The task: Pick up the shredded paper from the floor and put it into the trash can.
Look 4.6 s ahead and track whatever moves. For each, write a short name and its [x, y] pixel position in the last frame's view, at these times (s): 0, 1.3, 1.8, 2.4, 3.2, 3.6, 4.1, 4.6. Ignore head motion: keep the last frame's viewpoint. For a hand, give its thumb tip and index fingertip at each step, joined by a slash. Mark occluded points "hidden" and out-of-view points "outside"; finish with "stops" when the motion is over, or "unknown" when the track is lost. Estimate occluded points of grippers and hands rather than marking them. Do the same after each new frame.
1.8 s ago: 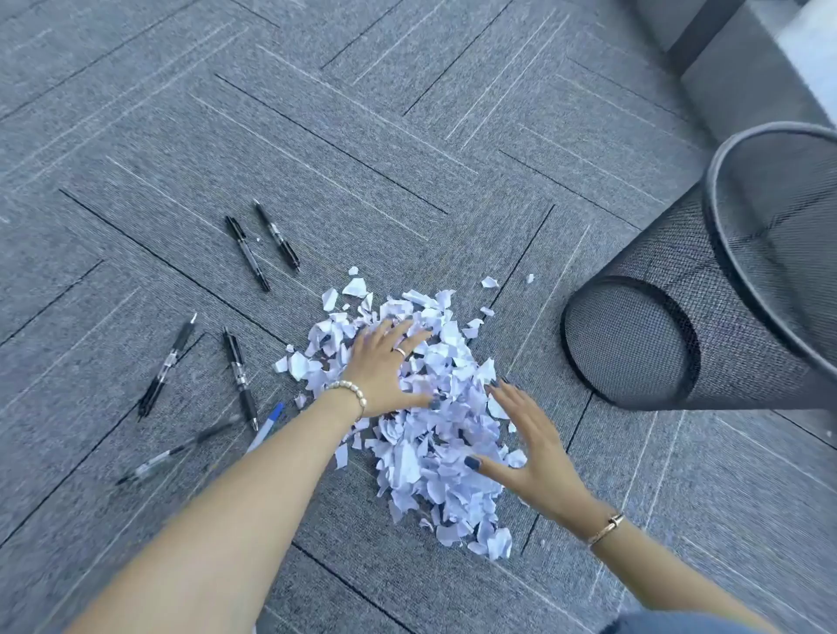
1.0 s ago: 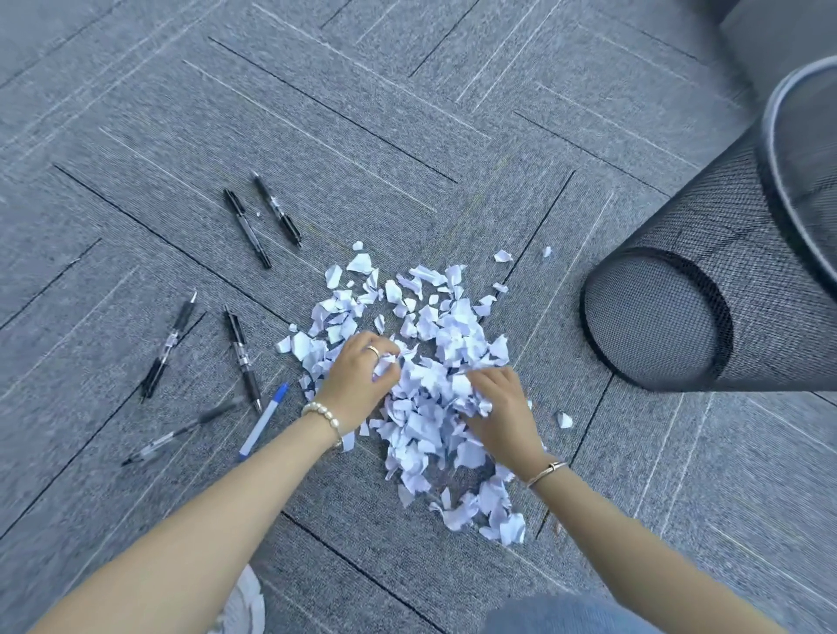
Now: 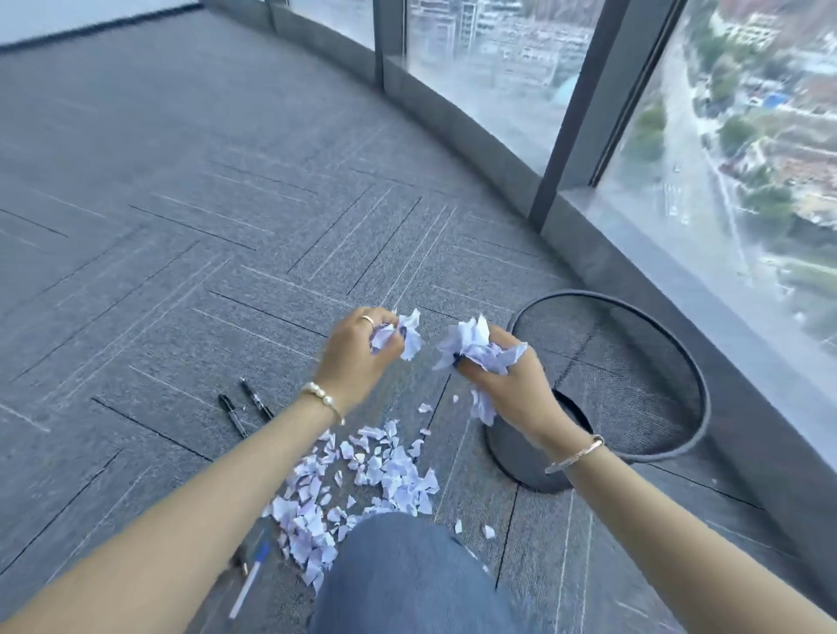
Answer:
shredded white paper: [471, 346] [551, 430] [551, 430] [551, 430] [384, 543] [385, 551] [366, 535] [394, 443]
left hand: [399, 328]/[396, 320] [586, 358]/[589, 338] [579, 330]/[573, 306] [336, 406]/[334, 388] [346, 523]/[339, 482] [346, 548]/[346, 521] [320, 512]/[314, 499] [330, 420]/[322, 408]
right hand: [450, 359]/[457, 353] [611, 369]/[615, 376] [595, 347]/[616, 319] [392, 424]/[403, 385] [355, 521]/[360, 474] [361, 577]/[362, 502] [361, 536]/[358, 523] [369, 453]/[374, 429]

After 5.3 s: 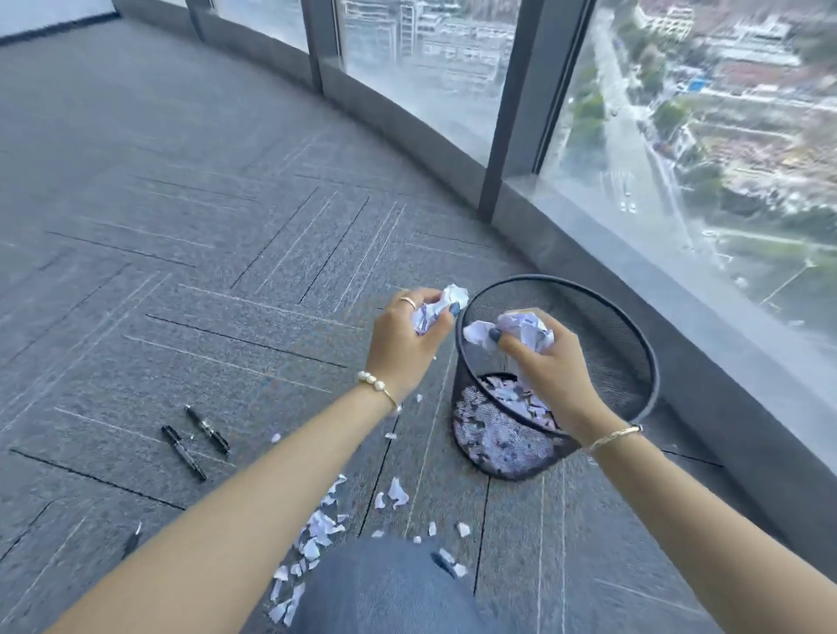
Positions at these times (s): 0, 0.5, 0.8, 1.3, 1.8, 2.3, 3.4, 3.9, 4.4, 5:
shredded white paper: [513, 329] [555, 348] [545, 345] [523, 416] [523, 416] [523, 416] [327, 499] [345, 553] [378, 563] [325, 529]
left hand: [453, 312]/[442, 302] [549, 336]/[545, 308] [564, 345]/[545, 311] [565, 346]/[548, 317] [543, 321]/[527, 292] [341, 374]/[330, 343] [309, 478]/[298, 453] [327, 551]/[325, 513] [362, 588]/[356, 559] [318, 529]/[305, 521]
right hand: [494, 333]/[495, 331] [558, 346]/[572, 316] [557, 355]/[568, 325] [561, 351]/[585, 325] [549, 346]/[581, 303] [374, 377]/[398, 328] [309, 515]/[311, 471] [344, 566]/[335, 518] [394, 554]/[393, 498] [352, 592]/[352, 550]

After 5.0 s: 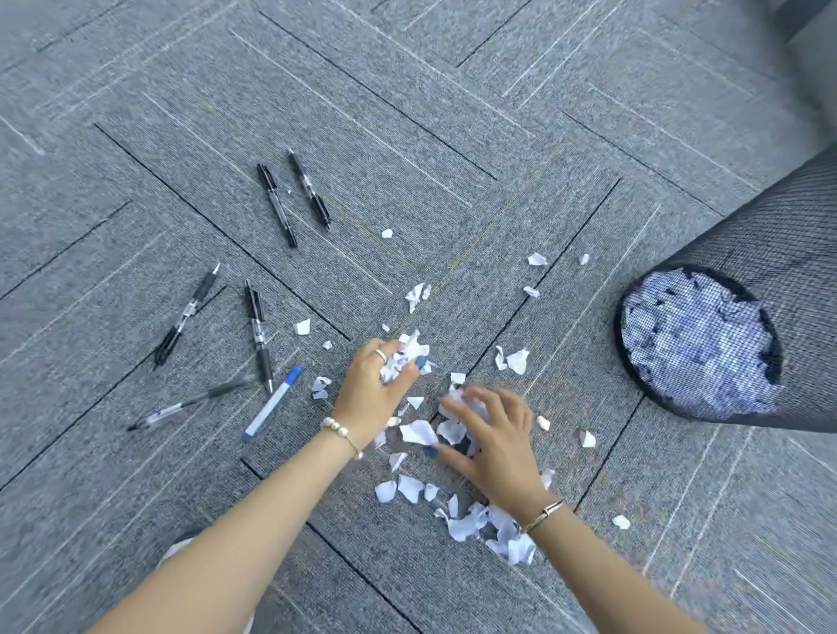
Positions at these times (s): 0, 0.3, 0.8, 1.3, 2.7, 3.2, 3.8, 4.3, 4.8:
shredded white paper: [408, 359] [399, 349] [427, 249] [771, 64] [704, 338] stops
left hand: [416, 360]/[398, 343] [411, 348]/[391, 323] [461, 233]/[424, 207] outside outside outside outside outside [466, 239]/[454, 223]
right hand: [434, 443]/[442, 397] [450, 416]/[449, 411] [547, 321]/[542, 317] outside outside outside outside outside [537, 263]/[521, 249]

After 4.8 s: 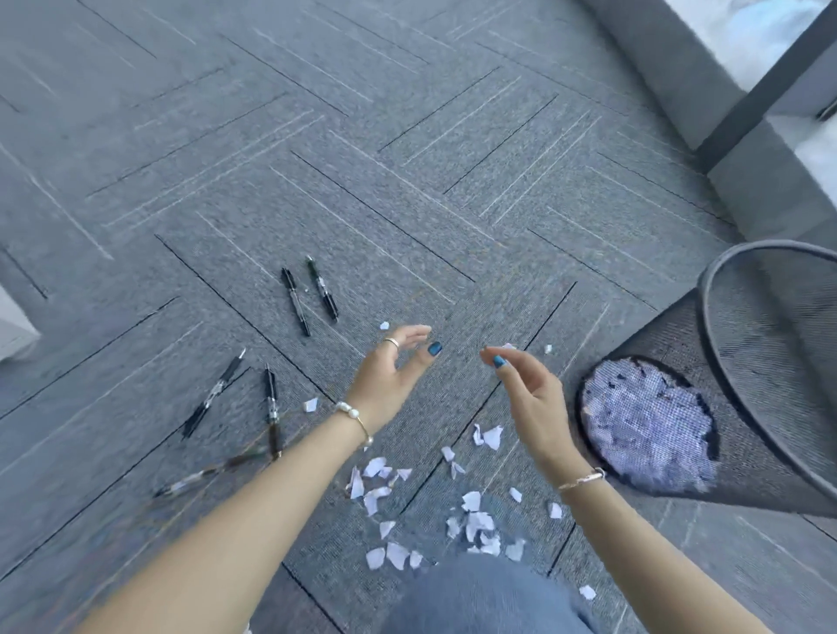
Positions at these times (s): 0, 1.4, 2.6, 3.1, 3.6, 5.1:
shredded white paper: [445, 510] [445, 510] [445, 510] [444, 504] [449, 508] [451, 547]
left hand: [440, 348]/[433, 331] [414, 445]/[419, 418] [431, 339]/[427, 321] [425, 375]/[430, 362] [430, 404]/[431, 384] [426, 451]/[430, 441]
right hand: [494, 364]/[480, 355] [459, 442]/[472, 405] [506, 357]/[527, 332] [451, 408]/[449, 388] [456, 423]/[452, 396] [537, 552]/[525, 524]

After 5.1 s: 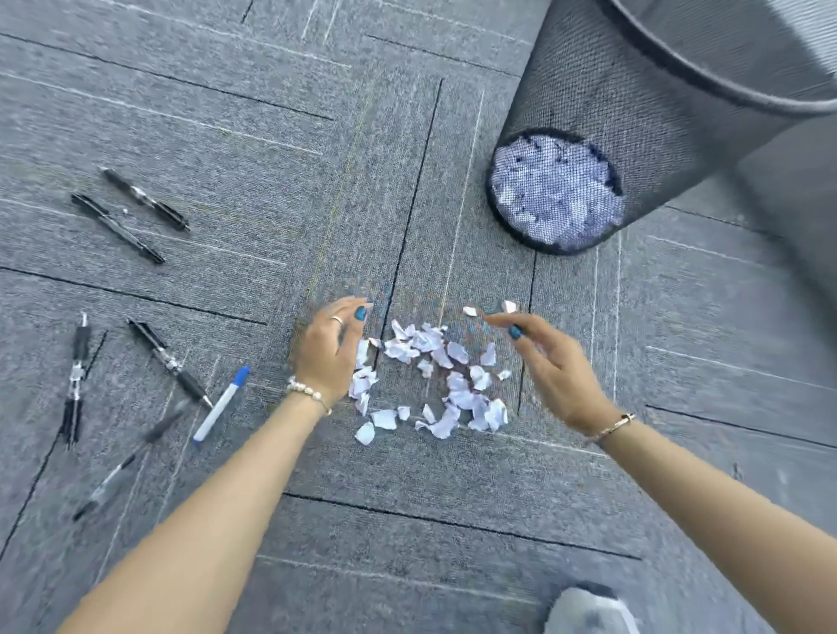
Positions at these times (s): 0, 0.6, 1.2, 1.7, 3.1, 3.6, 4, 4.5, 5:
shredded white paper: [432, 379] [437, 379] [445, 397] [415, 407] [478, 374] [398, 324] [369, 324] [365, 329] [384, 317]
left hand: [364, 307]/[366, 303] [379, 306]/[379, 291] [434, 347]/[439, 346] [335, 349]/[339, 330] [476, 382]/[475, 367] [403, 323]/[401, 314] [374, 322]/[372, 313] [371, 328]/[366, 318] [394, 312]/[385, 300]
right hand: [510, 337]/[490, 320] [511, 341]/[518, 305] [454, 366]/[435, 342] [402, 368]/[386, 339] [506, 374]/[495, 337] [472, 389]/[469, 341] [404, 437]/[410, 382] [420, 407]/[414, 398] [437, 377]/[432, 372]

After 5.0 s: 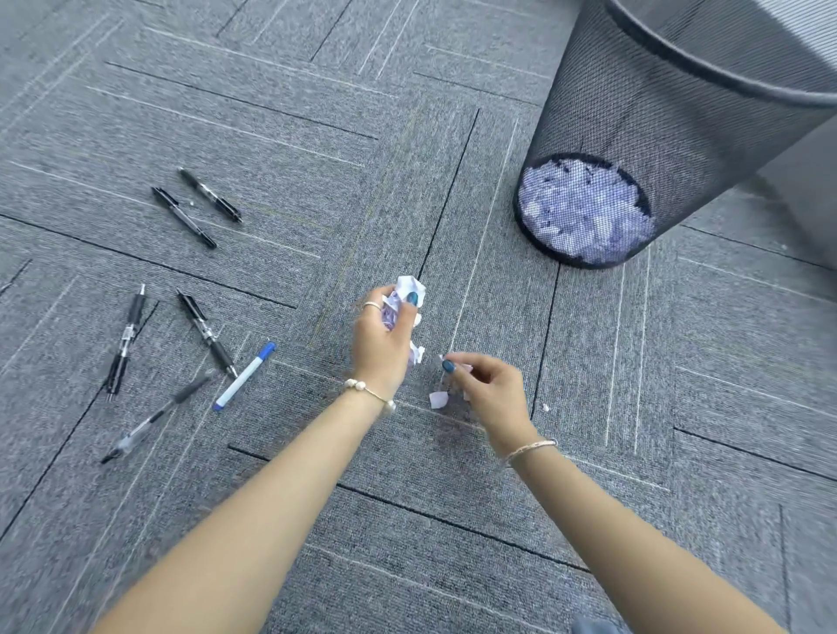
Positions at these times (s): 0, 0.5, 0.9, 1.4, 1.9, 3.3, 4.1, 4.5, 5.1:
shredded white paper: [403, 303] [467, 223] [575, 50] [655, 30] [657, 28] [594, 199] stops
left hand: [412, 296]/[405, 286] [496, 190]/[490, 187] outside outside outside outside outside outside [438, 106]/[449, 140]
right hand: [449, 368]/[444, 362] [547, 272]/[544, 256] outside [787, 3]/outside outside outside outside outside [500, 201]/[495, 191]

